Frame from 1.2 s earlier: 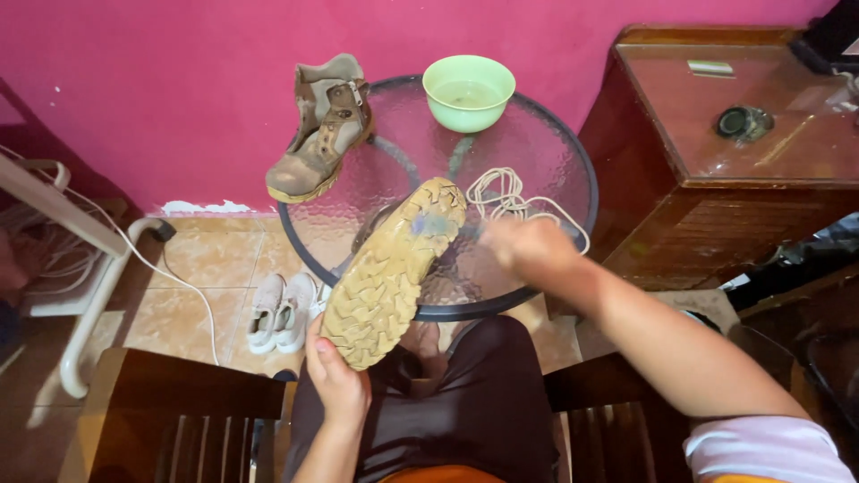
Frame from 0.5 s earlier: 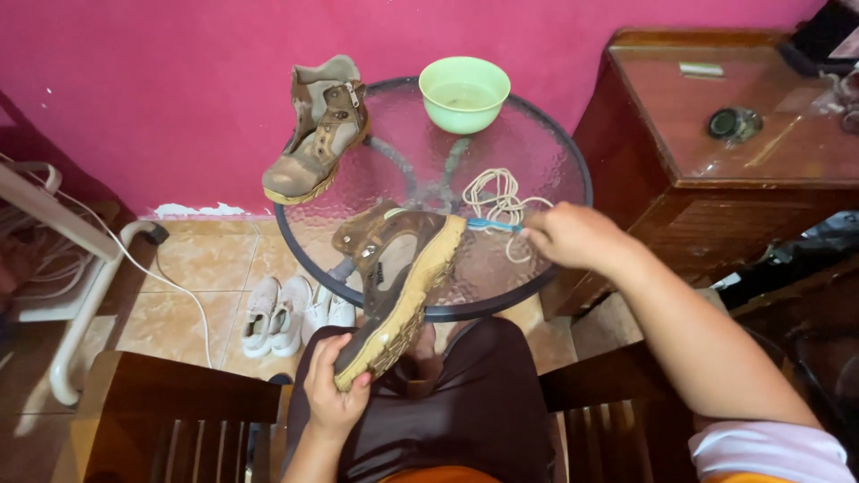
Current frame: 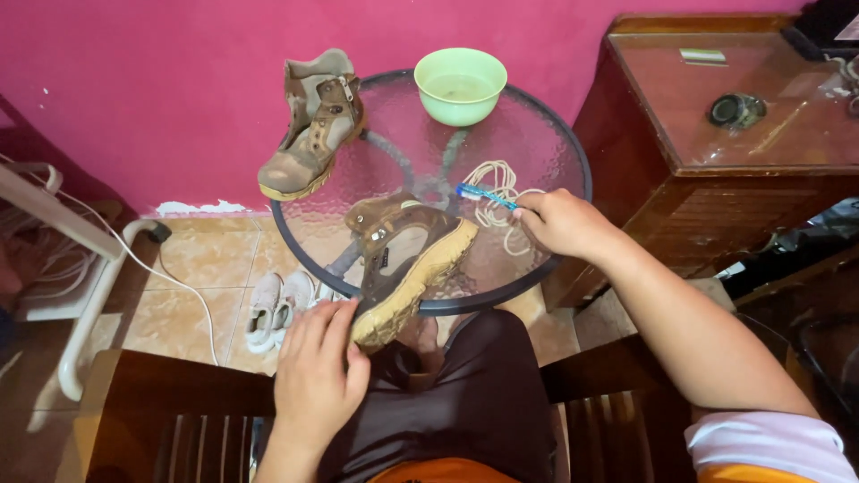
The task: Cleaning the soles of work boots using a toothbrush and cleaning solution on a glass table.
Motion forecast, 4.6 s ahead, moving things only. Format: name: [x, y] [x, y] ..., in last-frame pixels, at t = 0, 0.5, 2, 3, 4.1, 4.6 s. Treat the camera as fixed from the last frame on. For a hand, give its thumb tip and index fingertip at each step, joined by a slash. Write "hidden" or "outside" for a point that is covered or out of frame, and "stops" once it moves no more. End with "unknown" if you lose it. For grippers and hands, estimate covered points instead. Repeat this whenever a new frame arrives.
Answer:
brown work boot with tan sole: [405, 266] [402, 266] [350, 233] [399, 276] [320, 241] [359, 240]
blue toothbrush: [497, 199] [495, 182] [430, 264] [441, 288] stops
left hand: [351, 348]/[354, 303] [428, 278]/[419, 231] [389, 292]/[363, 274] [378, 292]/[371, 264] [280, 246]/[291, 241] [348, 247]/[320, 222]
right hand: [519, 211]/[519, 224] [521, 205]/[511, 197] [463, 280]/[450, 264] [484, 285]/[473, 272] stops

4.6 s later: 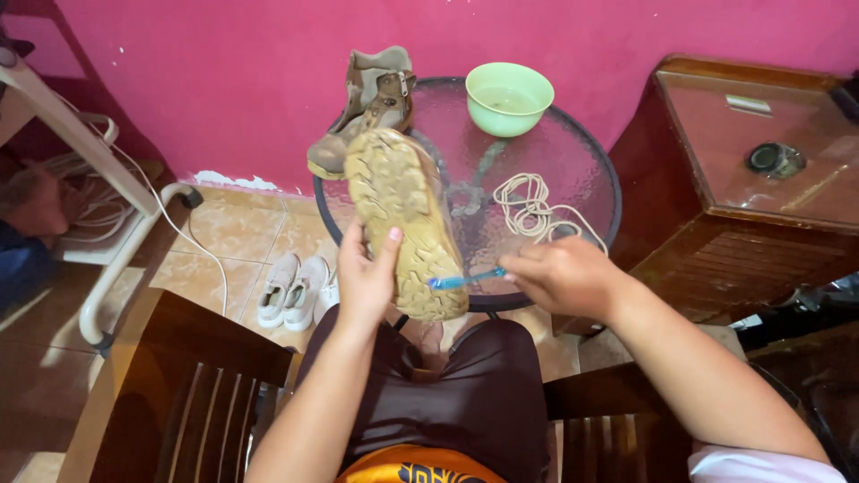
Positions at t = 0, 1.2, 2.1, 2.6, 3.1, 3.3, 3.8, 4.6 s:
brown work boot with tan sole: [403, 221] [457, 262] [420, 247] [452, 258] [448, 298] [441, 274] [424, 164] [433, 161]
blue toothbrush: [474, 278] [509, 221] [494, 243] [533, 245] [485, 358] [475, 331] [596, 170] [519, 223]
left hand: [393, 226]/[370, 199] [446, 264]/[427, 229] [375, 263]/[393, 246] [420, 293]/[427, 280] [407, 362]/[397, 269] [409, 329]/[387, 271] [413, 204]/[380, 182] [433, 213]/[404, 183]
right hand: [511, 278]/[500, 266] [552, 240]/[540, 218] [482, 293]/[484, 241] [499, 288]/[511, 258] [511, 320]/[501, 307] [477, 303]/[492, 284] [569, 199]/[579, 169] [528, 242]/[522, 215]

